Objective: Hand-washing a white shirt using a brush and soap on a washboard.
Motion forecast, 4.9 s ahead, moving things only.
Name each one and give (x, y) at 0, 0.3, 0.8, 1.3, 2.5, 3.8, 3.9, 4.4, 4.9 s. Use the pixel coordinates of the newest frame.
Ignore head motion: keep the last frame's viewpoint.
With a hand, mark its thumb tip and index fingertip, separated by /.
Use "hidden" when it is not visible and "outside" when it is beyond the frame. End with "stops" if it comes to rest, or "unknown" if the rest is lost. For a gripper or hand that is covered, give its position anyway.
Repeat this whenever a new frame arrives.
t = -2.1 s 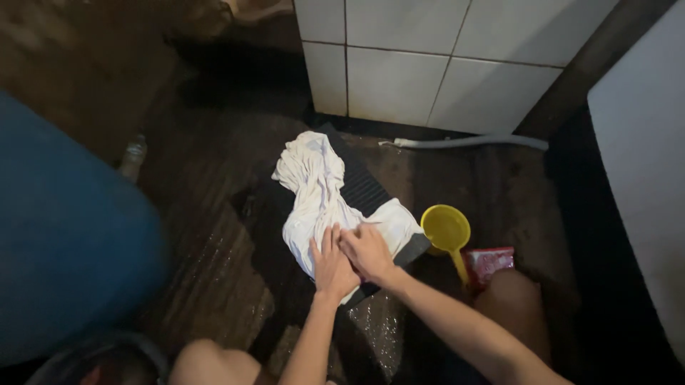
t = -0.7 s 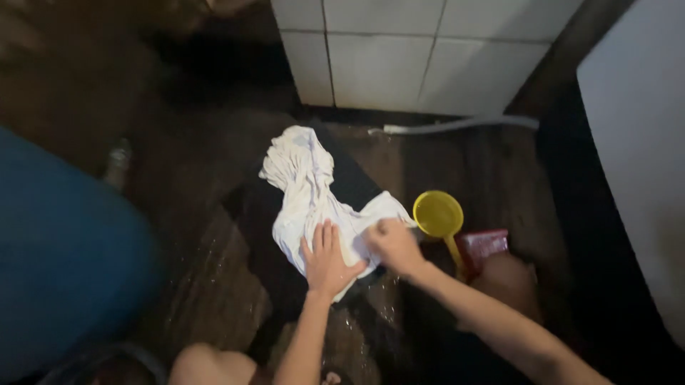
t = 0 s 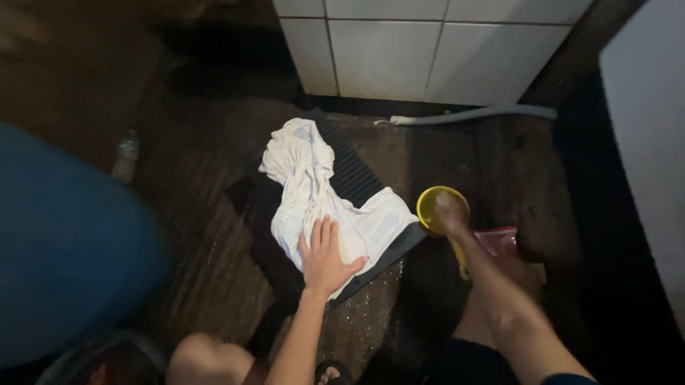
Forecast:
yellow scrub brush: (442, 203) (437, 200) (425, 193) hidden (405, 182) (429, 175) (425, 177) (403, 190) (381, 202)
right hand: (438, 205)/(442, 198) (439, 196)/(442, 200) (428, 190)/(417, 185) (344, 241)/(338, 218) (391, 192)/(391, 181) (427, 171)/(438, 167) (445, 177)/(456, 184) (440, 196)/(443, 197) (392, 208)/(386, 199)

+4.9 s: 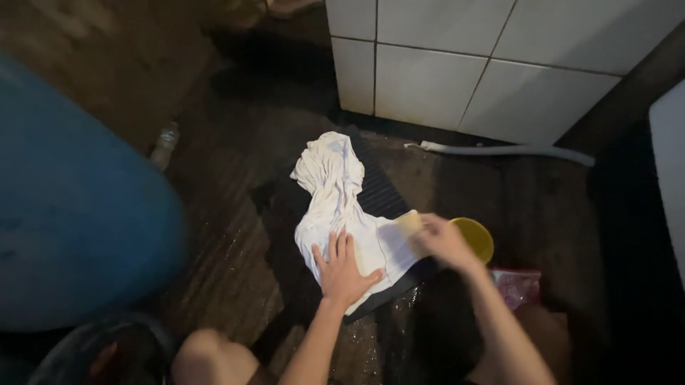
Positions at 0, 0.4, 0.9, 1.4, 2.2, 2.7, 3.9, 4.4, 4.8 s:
white shirt: (342, 217) (344, 220) (343, 220) (348, 220) (347, 218) (347, 219) (348, 227) (349, 233) (349, 235)
yellow scrub brush: (410, 227) (370, 252) (369, 249) (379, 248) (378, 251) (391, 250) hidden hidden hidden
left hand: (383, 274)/(345, 233) (371, 267)/(351, 230) (374, 267)/(353, 232) (383, 276)/(355, 233) (375, 270)/(356, 230) (388, 277)/(356, 230) (334, 260)/(310, 240) (316, 249)/(304, 241) (312, 246)/(294, 234)
right hand: (421, 235)/(415, 224) (367, 263)/(366, 245) (369, 257)/(369, 248) (377, 258)/(373, 245) (380, 261)/(377, 243) (387, 264)/(381, 249) (381, 224)/(383, 216) (380, 242)/(384, 220) (377, 247)/(377, 232)

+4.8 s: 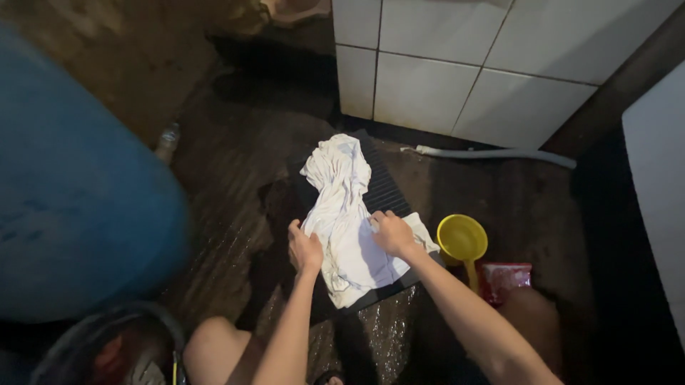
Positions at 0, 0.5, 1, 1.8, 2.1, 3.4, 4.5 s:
white shirt: (348, 221) (351, 224) (353, 223) (358, 230) (363, 233) (351, 217) (349, 217)
left hand: (313, 232)/(295, 222) (304, 222)/(313, 222) (337, 246)/(343, 249) (323, 202)/(308, 198) (306, 203)/(314, 205) (324, 225)/(310, 231) (325, 240)/(301, 240)
right hand: (374, 233)/(373, 219) (426, 203)/(421, 194) (380, 215)/(391, 206) (377, 199)/(384, 181) (390, 204)/(390, 196) (386, 206)/(399, 207) (408, 214)/(416, 213)

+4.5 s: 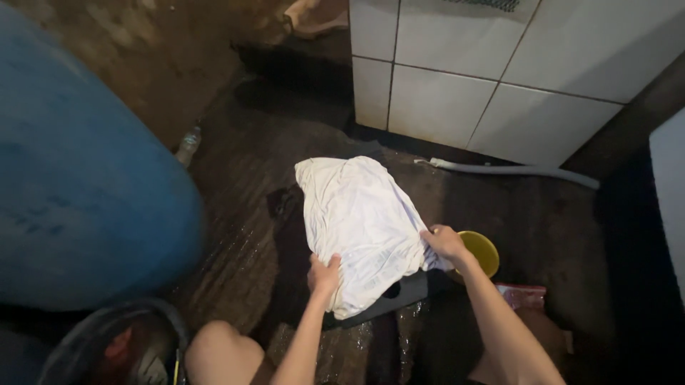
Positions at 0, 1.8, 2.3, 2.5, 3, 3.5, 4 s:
yellow scrub brush: hidden (386, 236) (386, 236) (386, 236) (391, 249) (396, 208) (379, 217)
left hand: (337, 255)/(313, 254) (384, 243)/(371, 218) (382, 243)/(368, 218) (380, 245)/(362, 217) (381, 258)/(358, 224) (386, 260)/(351, 230) (379, 270)/(338, 235)
right hand: (422, 233)/(430, 232) (471, 230)/(462, 228) (403, 206)/(389, 210) (392, 232)/(383, 217) (388, 259)/(388, 239) (395, 230)/(378, 218) (375, 235)/(365, 224)

